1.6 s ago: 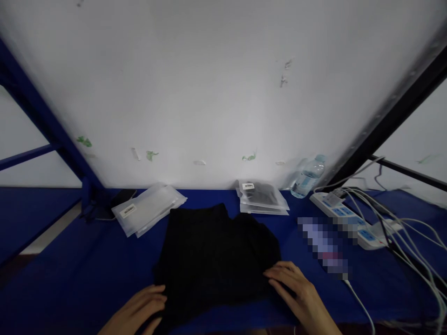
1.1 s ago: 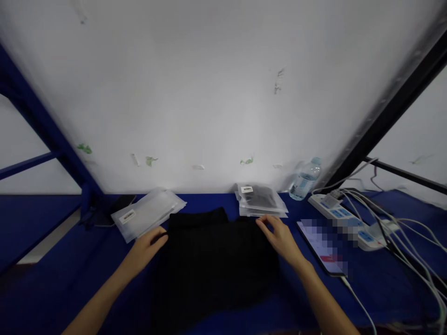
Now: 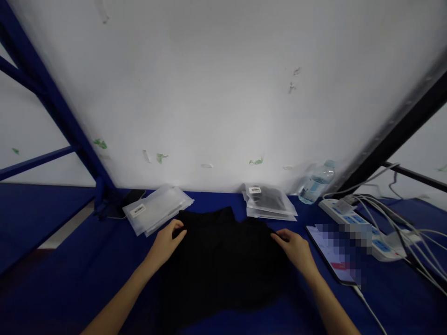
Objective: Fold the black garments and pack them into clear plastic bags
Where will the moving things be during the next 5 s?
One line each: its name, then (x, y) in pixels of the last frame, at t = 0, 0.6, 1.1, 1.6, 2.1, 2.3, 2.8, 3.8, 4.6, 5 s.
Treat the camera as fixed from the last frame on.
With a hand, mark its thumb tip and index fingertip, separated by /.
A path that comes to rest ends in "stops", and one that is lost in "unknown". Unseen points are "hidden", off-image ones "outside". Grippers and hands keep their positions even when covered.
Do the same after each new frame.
black garment: (227, 249) (209, 248) (215, 249) (209, 248) (209, 249) (208, 252) (207, 244) (214, 265) (213, 255) (217, 252)
clear plastic bag with label: (156, 207) (156, 207) (156, 207) (156, 207) (156, 207) (156, 207) (156, 205) (197, 233) (208, 230) (207, 229)
left hand: (185, 230)/(185, 227) (183, 226)/(184, 224) (188, 229)/(189, 225) (193, 229)/(197, 234) (198, 236)/(200, 234) (198, 244)/(199, 237) (173, 216)/(172, 212) (204, 243)/(205, 249) (209, 245)/(213, 251) (211, 244)/(213, 251)
right hand: (274, 231)/(276, 235) (215, 233)/(216, 234) (241, 230)/(245, 226) (224, 229)/(226, 222) (187, 293)/(191, 262) (205, 270)/(207, 250) (206, 245)/(207, 241) (218, 273)/(215, 264) (220, 257)/(216, 246) (228, 245)/(223, 250)

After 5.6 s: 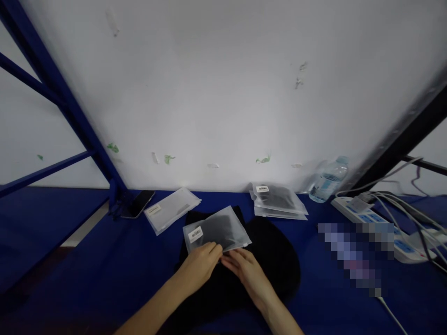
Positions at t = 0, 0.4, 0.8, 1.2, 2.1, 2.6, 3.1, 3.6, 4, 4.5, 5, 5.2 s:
black garment: (219, 233) (216, 233) (215, 232) (217, 234) (276, 188) (274, 196) (276, 195) (277, 192) stops
black garment: (223, 287) (223, 287) (223, 287) (223, 287) (223, 287) (223, 287) (223, 287) (226, 254) (225, 260) (232, 265) (230, 268) (230, 269)
clear plastic bag with label: (217, 231) (216, 233) (214, 234) (217, 234) (275, 189) (274, 196) (276, 195) (275, 192) stops
left hand: (220, 252)/(220, 260) (240, 252)/(239, 249) (230, 251)/(238, 254) (197, 263)/(201, 251) (200, 257)/(203, 233) (200, 257)/(203, 233) (191, 233)/(194, 219) (187, 214)/(189, 214) (187, 251)/(193, 243) (192, 263)/(202, 245) (188, 263)/(199, 246) (182, 287)/(194, 266)
right hand: (229, 246)/(225, 249) (251, 235)/(251, 244) (249, 238)/(249, 247) (245, 228)/(249, 237) (290, 182)/(287, 187) (262, 194)/(260, 186) (259, 194)/(260, 185) (239, 207)/(236, 206) (253, 228)/(247, 223) (262, 220)/(259, 218) (266, 220)/(263, 219) (276, 244)/(268, 246)

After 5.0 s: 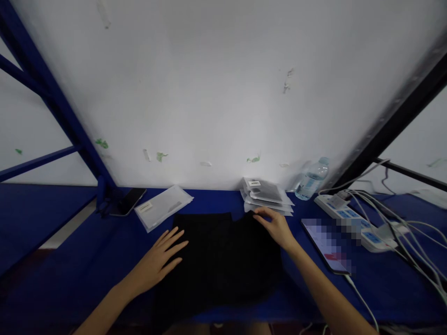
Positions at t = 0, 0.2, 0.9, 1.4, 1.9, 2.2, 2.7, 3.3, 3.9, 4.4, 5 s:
black garment: (220, 261) (220, 262) (220, 261) (223, 248) (228, 244) (210, 247) (214, 249) (212, 244) (210, 248) (206, 247) (211, 249)
clear plastic bag with label: (163, 207) (163, 207) (163, 207) (163, 207) (163, 207) (163, 207) (163, 207) (163, 207) (163, 207) (163, 207) (190, 213)
left hand: (180, 258)/(190, 242) (173, 281)/(185, 261) (164, 262)/(169, 258) (181, 226)/(180, 224) (185, 229)/(185, 227) (183, 226)/(185, 226) (186, 231)/(188, 229) (197, 226)/(200, 234) (202, 243)/(203, 233) (190, 231)/(190, 225) (189, 225)/(188, 229)
right hand: (255, 216)/(252, 216) (263, 238)/(256, 240) (268, 248)/(265, 247) (268, 233)/(271, 236) (274, 223)/(277, 229) (222, 231)/(223, 236) (239, 233)/(245, 233) (224, 234)/(229, 226) (187, 289)/(192, 256) unknown

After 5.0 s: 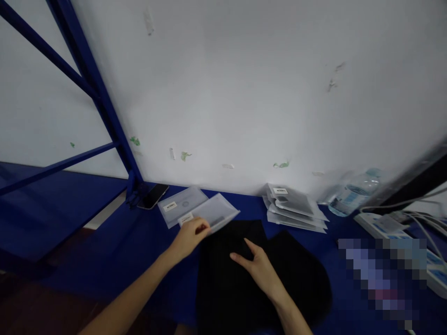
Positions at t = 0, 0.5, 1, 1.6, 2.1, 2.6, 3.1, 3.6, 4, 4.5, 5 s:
black garment: (232, 256) (230, 258) (229, 252) (233, 254) (231, 245) (225, 233) (224, 238) (223, 237) (222, 244) (217, 243) (271, 214)
clear plastic bag with label: (211, 215) (222, 228) (221, 227) (215, 227) (223, 225) (222, 231) (222, 237) (220, 235) (218, 242) (215, 243) (271, 214)
left hand: (210, 227)/(209, 232) (218, 245)/(222, 249) (218, 242)/(225, 244) (221, 242)/(224, 248) (223, 244)/(226, 250) (225, 250)/(228, 258) (204, 271)/(211, 261) (195, 267)/(204, 270) (188, 273)/(197, 275) (230, 302)/(242, 270) (205, 278)/(217, 252)
right hand: (233, 252)/(230, 244) (234, 250)/(230, 241) (237, 250)/(231, 239) (236, 246)/(237, 253) (236, 237)/(242, 245) (226, 234)/(227, 234) (246, 249)/(243, 248) (220, 266)/(212, 264) (260, 249)/(250, 244) (236, 227)/(239, 230) unknown

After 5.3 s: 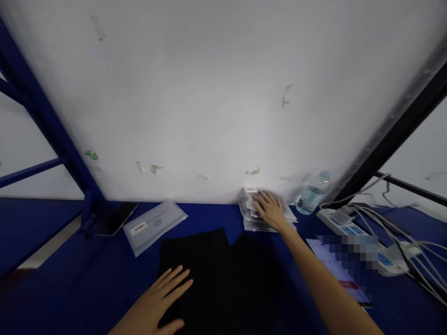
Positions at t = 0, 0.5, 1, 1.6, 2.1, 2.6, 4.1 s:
black garment: (220, 279) (214, 289) (213, 302) (215, 303) (212, 300) (212, 290) (204, 279)
clear plastic bag with label: (267, 207) (288, 209) stops
left hand: (177, 316)/(193, 280) (165, 241)/(169, 234) (161, 273)/(166, 269) (167, 284)/(181, 266) outside unknown
right hand: (256, 202)/(254, 196) (230, 221)/(227, 215) (237, 252)/(230, 251) (251, 237)/(248, 233) (270, 302)/(264, 292) (269, 294)/(266, 295) (214, 272)/(215, 273)

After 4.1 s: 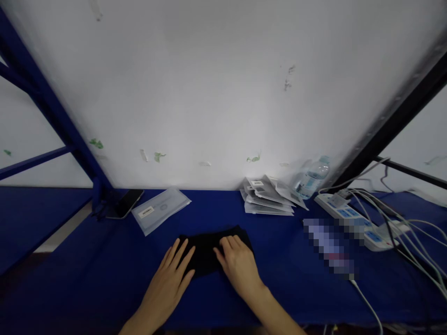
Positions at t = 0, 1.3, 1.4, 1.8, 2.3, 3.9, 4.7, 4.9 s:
black garment: (208, 252) (209, 250) (212, 249) (215, 252) (211, 252) (209, 260) (214, 257) (215, 258)
clear plastic bag with label: (161, 210) (161, 210) (161, 210) (161, 210) (161, 210) (198, 236) (199, 231) (196, 232)
left hand: (191, 270)/(196, 245) (192, 287)/(202, 266) (190, 288)/(202, 266) (193, 274)/(207, 261) (198, 257)/(204, 248) (200, 243)/(201, 248) (204, 243)/(207, 248) (204, 243)/(207, 249)
right hand: (217, 247)/(218, 248) (195, 272)/(202, 246) (190, 289)/(194, 259) (195, 296)/(196, 268) (213, 254)/(223, 239) (214, 256)/(215, 245) (227, 237)/(217, 240) (227, 252)/(228, 246)

